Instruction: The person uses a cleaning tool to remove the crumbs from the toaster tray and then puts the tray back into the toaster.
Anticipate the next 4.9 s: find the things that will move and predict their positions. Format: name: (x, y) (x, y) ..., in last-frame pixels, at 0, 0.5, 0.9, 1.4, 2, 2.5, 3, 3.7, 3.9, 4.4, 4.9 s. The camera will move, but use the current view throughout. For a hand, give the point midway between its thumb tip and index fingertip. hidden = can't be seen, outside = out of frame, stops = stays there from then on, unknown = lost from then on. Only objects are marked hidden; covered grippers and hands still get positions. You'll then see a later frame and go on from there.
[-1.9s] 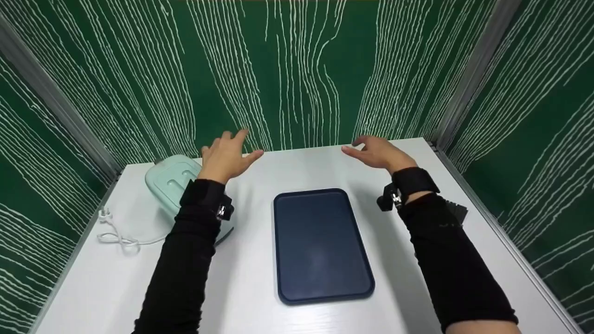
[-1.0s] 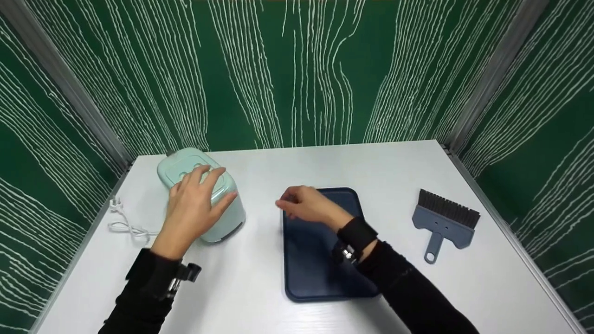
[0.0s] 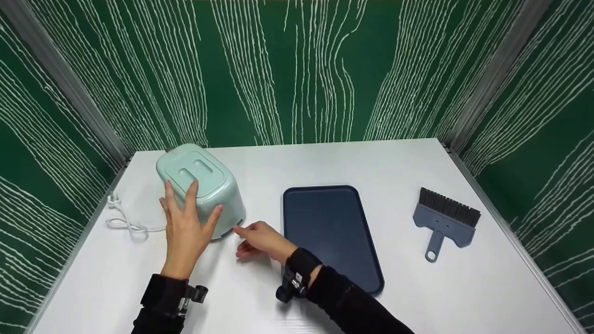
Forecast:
metal toaster crumb tray: (236, 226) (236, 226) (232, 228) (231, 229) (231, 230) (230, 231) (230, 232) (232, 234) (232, 235) stops

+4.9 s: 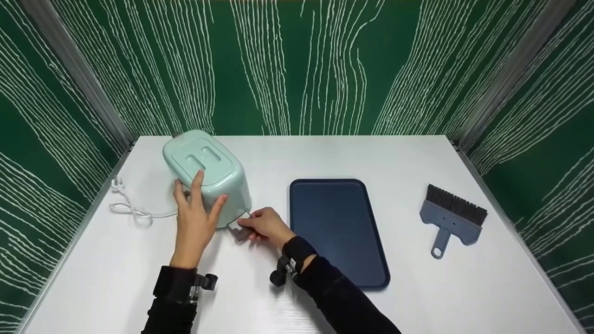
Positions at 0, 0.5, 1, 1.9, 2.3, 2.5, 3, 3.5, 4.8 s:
metal toaster crumb tray: (239, 228) (242, 230) (242, 230) (245, 231) (245, 232) (246, 232) (247, 233) (249, 235) (254, 237)
right hand: (255, 222) (256, 225) (257, 228) (260, 233) (262, 236) (262, 237) (263, 239) (266, 241) (274, 245)

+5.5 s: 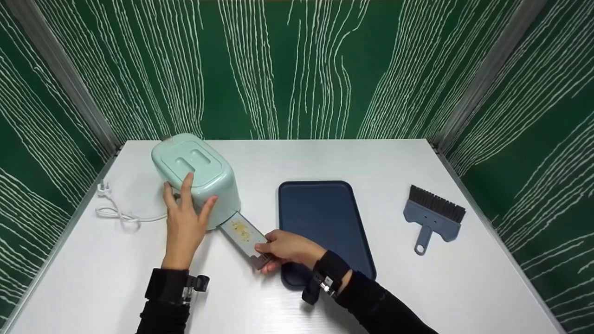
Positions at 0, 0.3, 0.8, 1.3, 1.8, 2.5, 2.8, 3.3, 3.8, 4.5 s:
metal toaster crumb tray: (246, 239) (248, 239) (253, 239) (263, 234) (275, 222) (294, 202) (301, 199) (309, 192) (311, 189) (312, 186)
left hand: (215, 185) (216, 185) (215, 185) (215, 185) (215, 185) (214, 182) (225, 179) (259, 180) (301, 195) (325, 196)
right hand: (268, 248) (271, 249) (275, 249) (284, 244) (296, 233) (312, 216) (318, 212) (325, 206) stops

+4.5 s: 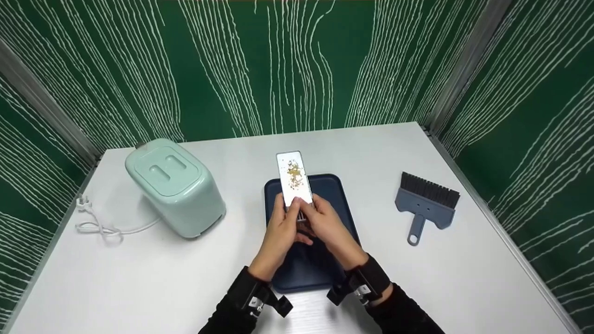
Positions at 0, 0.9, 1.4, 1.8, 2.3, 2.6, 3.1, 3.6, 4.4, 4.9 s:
metal toaster crumb tray: (295, 184) (297, 185) (295, 185) (290, 186) (291, 194) (294, 199) (293, 201) (294, 202) (296, 210) (298, 214)
blue hand brush with black bristles: (426, 203) (426, 203) (426, 203) (426, 203) (426, 203) (426, 203) (427, 201) (420, 205) (426, 187) (398, 176)
left hand: (309, 194) (309, 195) (308, 197) (299, 197) (297, 202) (298, 208) (297, 208) (297, 209) (298, 215) (300, 220)
right hand: (309, 199) (311, 196) (308, 200) (320, 200) (372, 198) (420, 207) (434, 226) (445, 226) (449, 208) (425, 198)

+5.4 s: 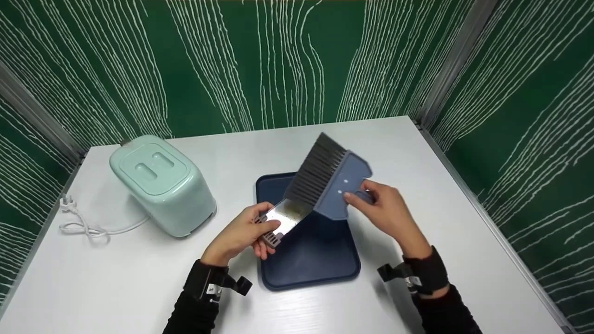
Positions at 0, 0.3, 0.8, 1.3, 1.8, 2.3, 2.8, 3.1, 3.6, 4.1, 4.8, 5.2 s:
metal toaster crumb tray: (289, 214) (281, 226) (276, 231) (275, 233) (278, 219) (281, 214) (281, 216) (282, 216) (282, 217) (283, 217) (272, 231) (269, 227)
blue hand brush with black bristles: (334, 180) (314, 189) (306, 196) (307, 197) (316, 195) (326, 192) (330, 191) (333, 189) (339, 185) (334, 177) (302, 195) (306, 203)
right hand: (367, 197) (350, 204) (343, 209) (344, 209) (351, 206) (360, 203) (366, 201) (367, 200) (374, 198) (369, 195) (340, 210) (344, 217)

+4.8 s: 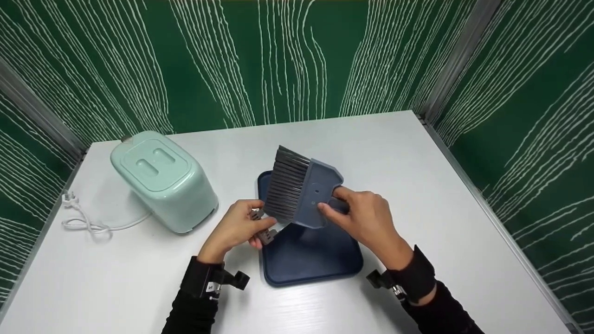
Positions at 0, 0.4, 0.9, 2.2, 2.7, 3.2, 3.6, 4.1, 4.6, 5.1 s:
metal toaster crumb tray: (274, 227) (271, 223) (278, 214) (285, 212) (285, 215) (286, 214) (285, 212) stops
blue hand brush with black bristles: (304, 189) (308, 198) (318, 200) (352, 175) (331, 178) (335, 177) (342, 181) (341, 179) (340, 184) (346, 186)
right hand: (343, 206) (347, 212) (359, 212) (386, 193) (366, 197) (369, 196) (377, 198) (376, 199) (376, 202) (380, 202)

